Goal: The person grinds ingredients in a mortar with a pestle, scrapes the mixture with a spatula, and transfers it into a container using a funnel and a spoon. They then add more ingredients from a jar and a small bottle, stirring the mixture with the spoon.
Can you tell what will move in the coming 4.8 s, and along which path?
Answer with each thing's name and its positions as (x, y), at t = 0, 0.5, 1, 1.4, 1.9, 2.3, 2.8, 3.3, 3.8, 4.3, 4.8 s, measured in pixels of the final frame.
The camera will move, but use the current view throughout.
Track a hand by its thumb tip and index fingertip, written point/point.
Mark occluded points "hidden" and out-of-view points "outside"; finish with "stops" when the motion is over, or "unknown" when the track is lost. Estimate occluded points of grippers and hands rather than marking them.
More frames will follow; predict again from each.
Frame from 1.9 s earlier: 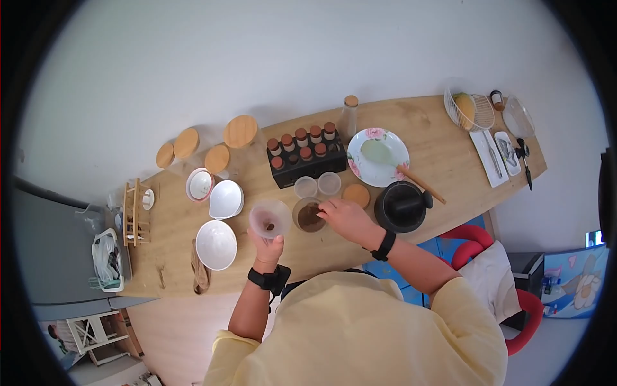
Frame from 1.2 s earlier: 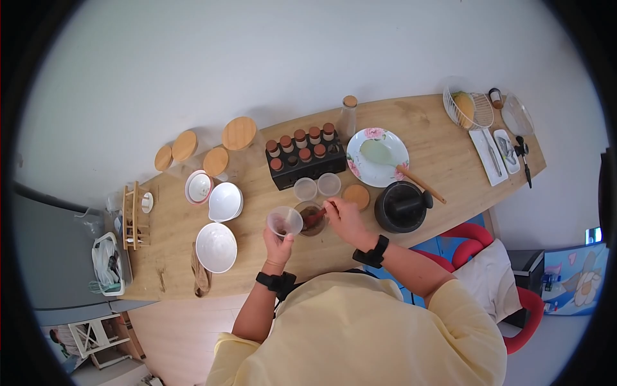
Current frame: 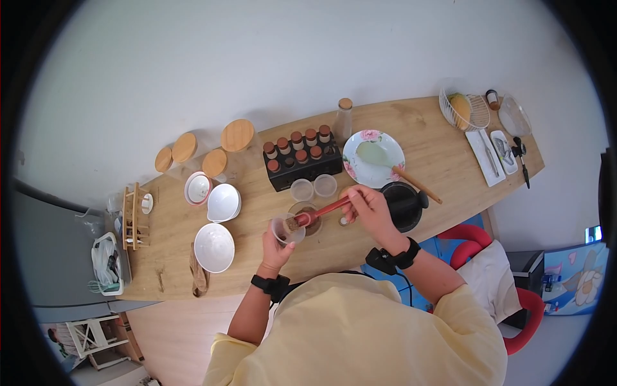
red spoon: (323, 210) (301, 234) (317, 206) (294, 233) (327, 202) (309, 216) (312, 215) (318, 212) (332, 207) (311, 213) (299, 227)
translucent plastic funnel: (287, 229) (278, 227) (267, 230) (275, 227) (241, 239) (227, 227) (249, 246) (253, 233) (270, 229) (280, 229) (274, 228)
small glass spice vial: hidden (287, 251) (282, 248) (288, 248) (268, 239) (258, 238) hidden hidden hidden hidden hidden
left hand: (296, 241)/(284, 222) (279, 247)/(279, 219) (270, 250)/(264, 218) (279, 249)/(271, 216) (242, 238)/(239, 210) (223, 247)/(231, 213) (248, 251)/(234, 224) (265, 251)/(246, 222) (281, 242)/(265, 221) (287, 245)/(278, 216) (278, 247)/(273, 218)
right hand: (350, 192)/(342, 198) (327, 257)/(323, 243) (376, 194)/(362, 192) (330, 261)/(323, 249) (358, 200)/(353, 197) (317, 220)/(319, 212) (317, 206)/(319, 206) (336, 193)/(332, 199) (365, 187)/(355, 193) (343, 203)/(336, 204) (340, 246)/(332, 237)

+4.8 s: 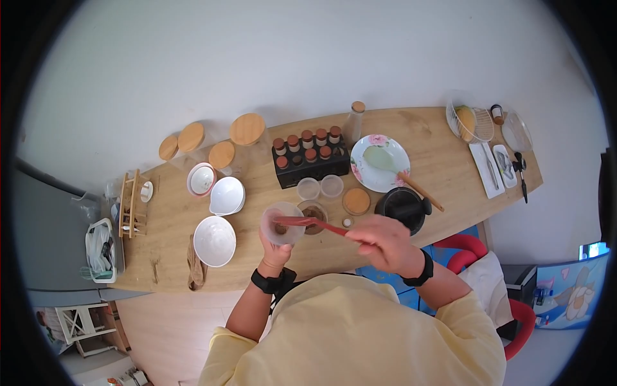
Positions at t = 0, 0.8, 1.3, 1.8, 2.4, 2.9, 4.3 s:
translucent plastic funnel: (282, 224) (253, 226) (279, 229) (284, 230) (275, 243) (288, 233) (336, 208)
small glass spice vial: hidden (278, 240) hidden hidden hidden (281, 245) (289, 235)
left hand: (287, 243)/(281, 214) (258, 248)/(250, 211) (293, 244)/(273, 217) (302, 233)/(285, 218) (290, 241)/(276, 228) (290, 244)/(283, 228) (297, 242)/(290, 229)
right hand: (356, 245)/(350, 235) (336, 215)/(337, 211) (306, 229)/(310, 197) (282, 243)/(278, 212) (274, 258)/(262, 231) (290, 252)/(283, 216) (334, 223)/(341, 192)

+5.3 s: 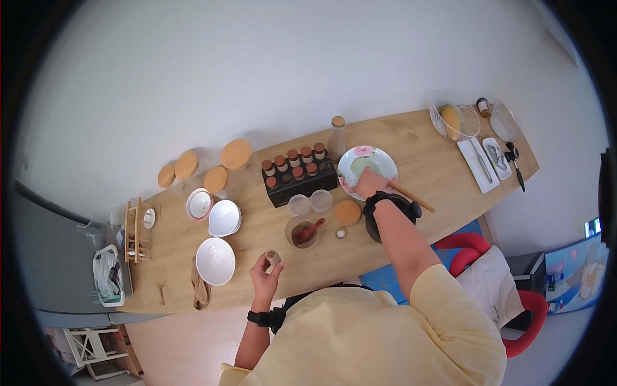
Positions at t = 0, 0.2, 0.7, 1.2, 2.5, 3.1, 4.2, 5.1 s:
small glass spice vial: (273, 259) (271, 260) (264, 250) (269, 248) (294, 251) (292, 251) (293, 247) (300, 255)
small brown vial cap: (340, 233) (340, 233) (339, 234) (347, 229) (308, 241) (305, 239) (304, 241) (313, 247)
left hand: (283, 263)/(275, 253) (281, 264)/(273, 256) (276, 254)/(268, 246) (278, 254)/(269, 241) (302, 262)/(295, 241) (301, 261)/(293, 241) (300, 258)/(292, 240) (305, 265)/(300, 246)
right hand: (351, 187)/(369, 173) (352, 189)/(371, 174) (339, 239)/(339, 227) (340, 236)/(346, 221) (309, 251)/(297, 238) (309, 249)/(297, 234) (296, 252)/(292, 234) (317, 260)/(322, 243)

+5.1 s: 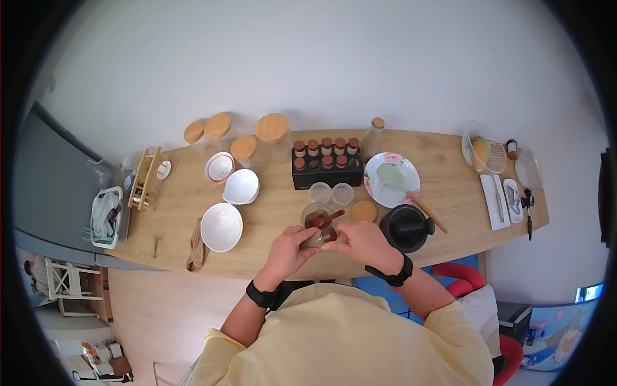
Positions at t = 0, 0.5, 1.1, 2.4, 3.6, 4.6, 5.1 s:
small glass spice vial: (314, 239) (313, 247) (318, 259) (311, 161) stops
small brown vial cap: (329, 234) (326, 242) (333, 258) (313, 153) (314, 161) stops
small clear plastic container: (320, 193) (320, 193) (320, 193) (320, 193) (312, 165) (275, 227) (268, 233)
clear plastic lid: (320, 192) (320, 192) (320, 192) (320, 192) (330, 163) (277, 219) (274, 226)
left hand: (317, 250)/(316, 230) (314, 259)/(314, 239) (325, 274)/(330, 258) (263, 242)/(260, 237) (283, 238)/(266, 220) (292, 246)/(286, 213) (279, 247)/(273, 214)
right hand: (330, 248)/(339, 233) (325, 252)/(332, 230) (326, 263)/(330, 252) (314, 154)/(316, 146) (321, 179)/(322, 156) (268, 235)/(270, 199) (269, 244)/(266, 205)

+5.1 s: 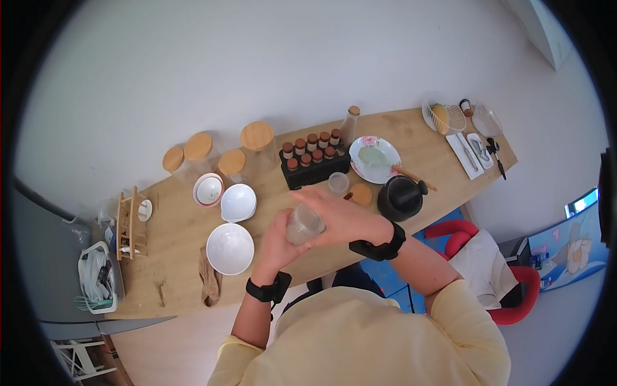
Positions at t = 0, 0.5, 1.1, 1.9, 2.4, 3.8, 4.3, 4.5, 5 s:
red spoon: (336, 206) (336, 206) (336, 206) (373, 183) (397, 173) (354, 189) (345, 206) stops
small clear plastic container: (303, 227) (289, 227) (300, 248) (317, 234) (332, 221) (336, 218) stops
clear plastic lid: (308, 218) (379, 203) (359, 220) (362, 217) stops
glass jar of brown powder: (326, 211) (326, 211) (326, 211) (357, 187) (385, 176) (331, 198) (323, 214) (322, 216) (318, 220)
left hand: (311, 241)/(295, 211) (301, 242)/(286, 217) (311, 257)/(294, 235) (323, 244)/(311, 222) (340, 234)/(322, 210) (337, 215)/(320, 178) (327, 231)/(318, 195) (327, 236)/(319, 199) (324, 237)/(313, 203)
right hand: (309, 237)/(295, 199) (367, 210)/(382, 194) (351, 230)/(364, 206) (350, 205)/(380, 165) (382, 196)/(404, 152) (365, 195)/(364, 189) (356, 199)/(352, 203) (357, 200)/(352, 205) (364, 196)/(359, 202)

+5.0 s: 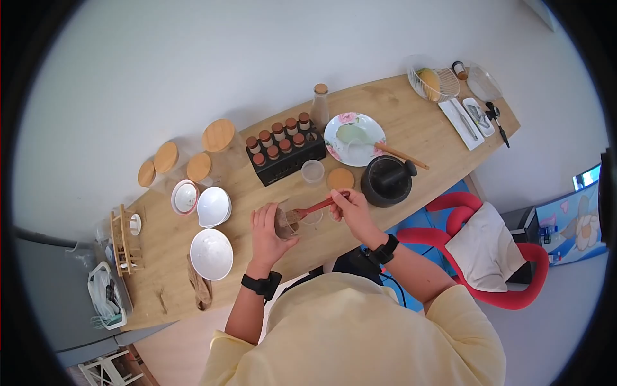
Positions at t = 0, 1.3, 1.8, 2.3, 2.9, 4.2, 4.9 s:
red spoon: (316, 207) (329, 203) (319, 211) (297, 217) (312, 216) (334, 203) (324, 203)
left hand: (296, 238)/(277, 204) (284, 242)/(266, 213) (286, 242)/(267, 212) (292, 241)/(272, 210) (297, 241)/(281, 209) unknown
right hand: (333, 191)/(328, 198) (343, 191)/(342, 194) (328, 220)/(326, 214) (307, 221)/(304, 217) (324, 203)/(317, 210) (362, 188)/(356, 194) (331, 198)/(332, 197)

